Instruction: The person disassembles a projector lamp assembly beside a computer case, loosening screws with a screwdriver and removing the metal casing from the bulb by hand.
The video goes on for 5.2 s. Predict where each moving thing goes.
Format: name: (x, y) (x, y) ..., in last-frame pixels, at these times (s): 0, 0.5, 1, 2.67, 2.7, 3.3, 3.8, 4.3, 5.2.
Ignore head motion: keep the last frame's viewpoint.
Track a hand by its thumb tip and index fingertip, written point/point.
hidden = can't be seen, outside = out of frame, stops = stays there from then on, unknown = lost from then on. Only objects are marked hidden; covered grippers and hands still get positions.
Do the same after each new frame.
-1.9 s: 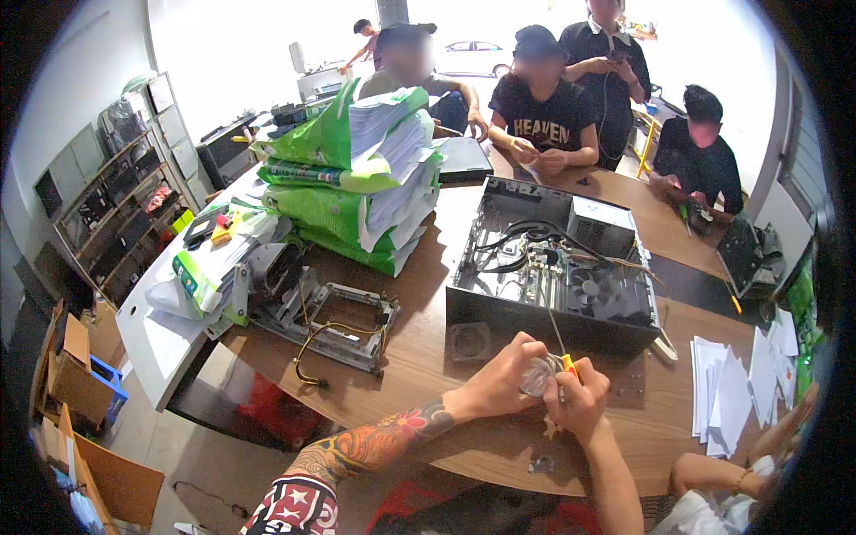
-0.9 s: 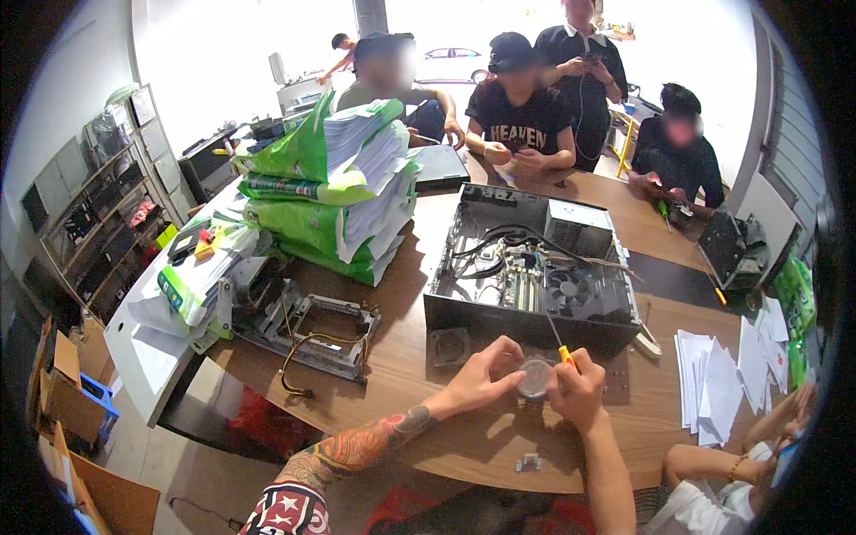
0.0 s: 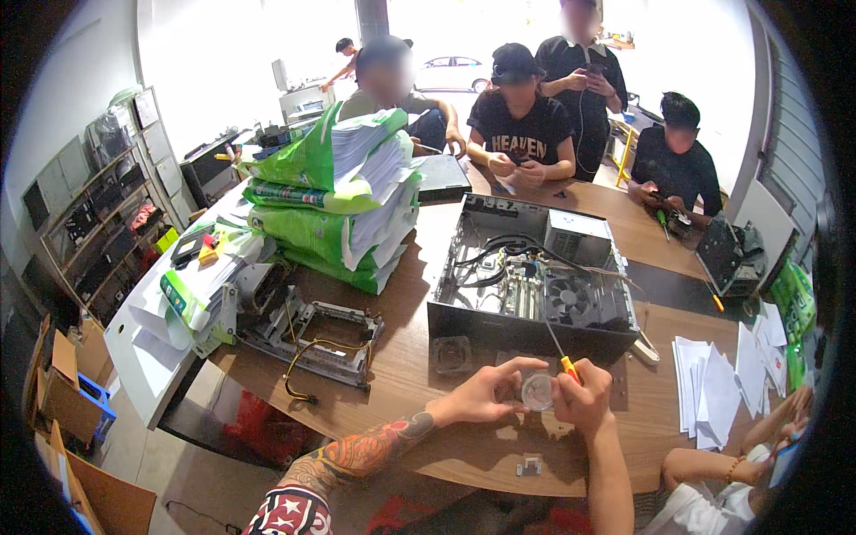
glass projector bulb: (538, 391) (536, 394) (536, 382) (532, 380) (533, 380) (529, 377) stops
metal lamp casing: (534, 392) (532, 395) (532, 384) (529, 380) stops
left hand: (526, 415)/(544, 363) (522, 416)/(542, 373) (523, 407)/(531, 365) (517, 399)/(529, 357) (516, 398)/(529, 357) (518, 399)/(522, 359) (519, 394)/(520, 355) (518, 395)/(518, 359) (520, 395)/(519, 362)
right hand: (551, 380)/(563, 383) (547, 386)/(562, 386) (533, 408)/(563, 374) (526, 402)/(553, 374) (526, 402)/(552, 374) (528, 399)/(552, 370) stops

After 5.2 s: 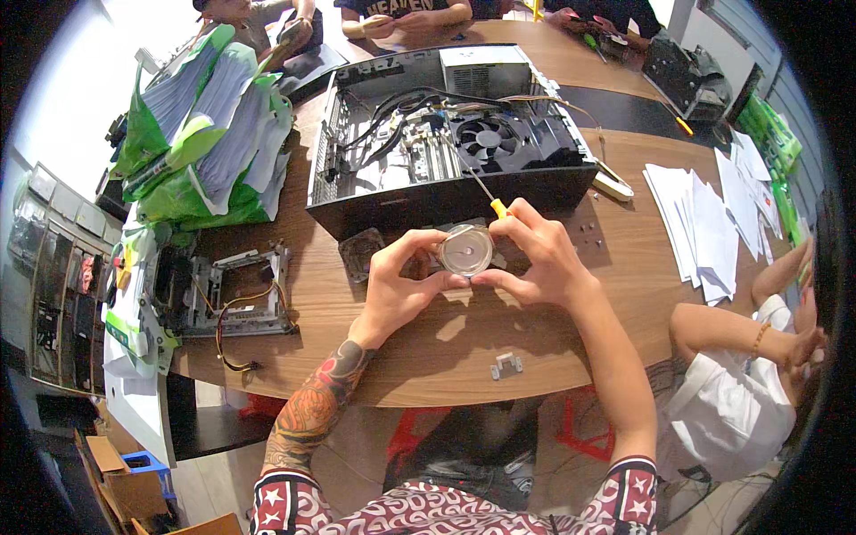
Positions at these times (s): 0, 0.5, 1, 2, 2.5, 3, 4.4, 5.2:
yellow-handled screwdriver: (495, 203) (493, 204) (494, 203) (495, 201) (489, 205) (486, 209) (570, 162) (605, 155)
glass projector bulb: (465, 250) (464, 249) (463, 245) (460, 238) (460, 238) (456, 231) (444, 237) (444, 237)
metal lamp casing: (463, 251) (462, 250) (461, 248) (457, 243) (457, 244) (455, 246) (408, 237) (418, 238)
left hand: (464, 279)/(448, 239) (454, 273)/(449, 237) (447, 266)/(448, 234) (445, 260)/(441, 230) (445, 261)/(441, 232) (447, 260)/(440, 235) (402, 236)/(393, 222) (407, 250)/(398, 227)
right hand: (478, 279)/(493, 234) (475, 278)/(489, 238) (471, 276)/(489, 239) (478, 264)/(493, 236) (470, 263)/(488, 237) (470, 260)/(487, 243) (552, 188)/(554, 178) (587, 168)/(587, 162)

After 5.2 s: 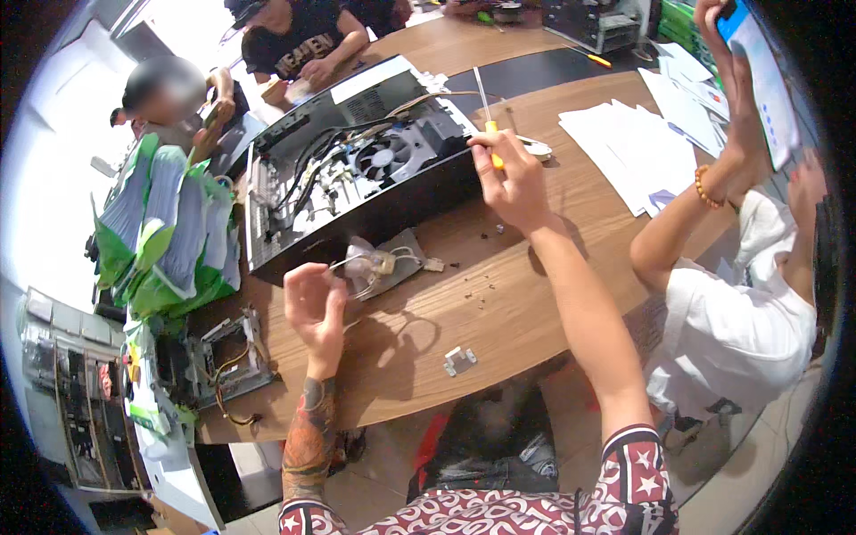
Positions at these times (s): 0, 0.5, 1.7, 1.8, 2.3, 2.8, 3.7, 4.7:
yellow-handled screwdriver: (491, 127) (478, 128) (470, 127) (469, 127) (477, 128) (486, 126) stops
metal lamp casing: (342, 272) (338, 287) (327, 300) (326, 302) (333, 294) (331, 290) (317, 286) (295, 286)
left hand: (337, 285)/(321, 268) (317, 295)/(311, 281) (313, 297)/(306, 287) (313, 296)/(304, 286) (316, 293)/(307, 283) (310, 287)/(299, 282) (369, 346)/(363, 329) (361, 343)/(355, 323)
right hand: (477, 148)/(475, 142) (461, 157)/(464, 145) (452, 152)/(458, 145) (452, 152)/(458, 146) (459, 151)/(466, 144) (470, 146)/(475, 142) stops

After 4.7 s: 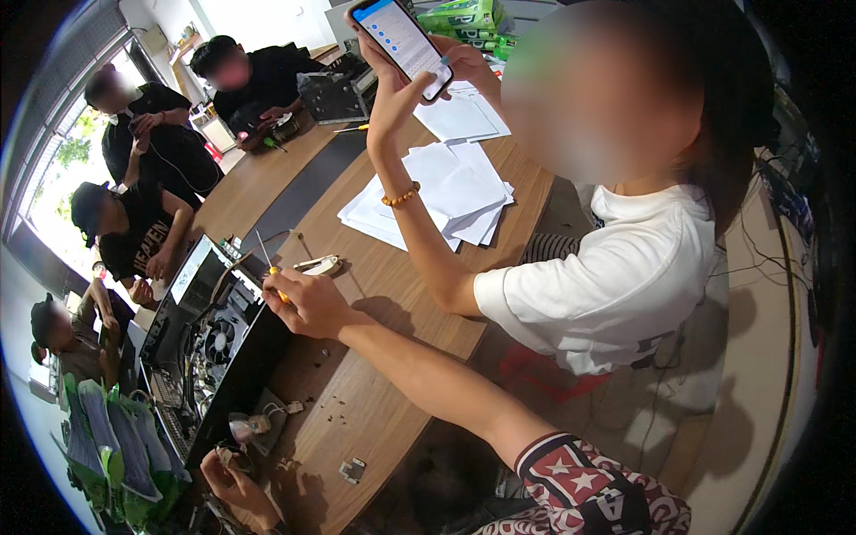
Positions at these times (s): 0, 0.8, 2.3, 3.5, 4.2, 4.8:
yellow-handled screwdriver: (273, 269) (274, 270) (274, 271) (284, 265) (296, 259) (299, 261)
metal lamp casing: (233, 456) (229, 447) (223, 445) stops
left hand: (310, 477)/(296, 464) (226, 454)/(229, 447) (227, 458)/(225, 448) (237, 464)/(222, 451) (238, 458)/(227, 451) (238, 451)/(227, 448)
right hand: (269, 296)/(271, 287) (267, 297)/(272, 289) (268, 297)/(272, 287) (280, 288)/(283, 284) (297, 275)/(299, 272) (299, 276)/(300, 270)

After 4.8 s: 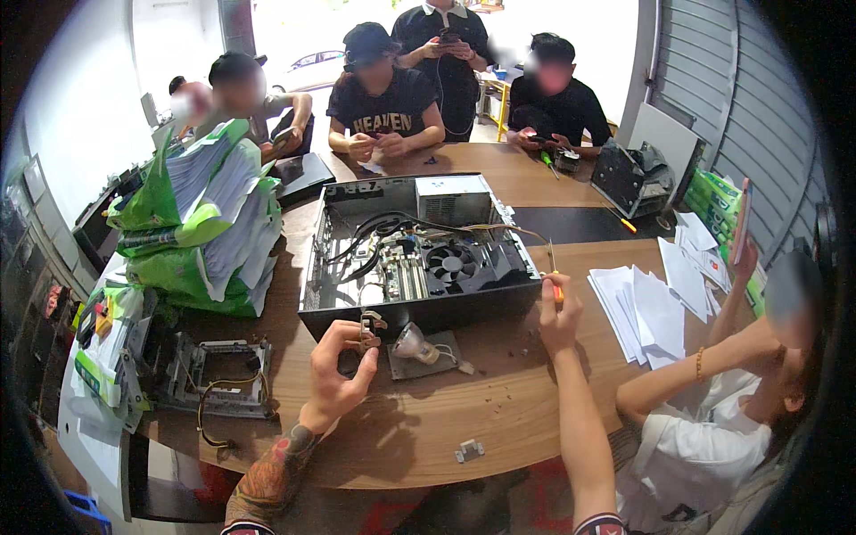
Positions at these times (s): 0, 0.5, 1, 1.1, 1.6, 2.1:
metal lamp casing: (370, 328) (377, 337) (391, 337) stops
left hand: (374, 350)/(368, 339) (381, 355)/(376, 338) (387, 361)/(384, 344) (389, 362)/(386, 349) stops

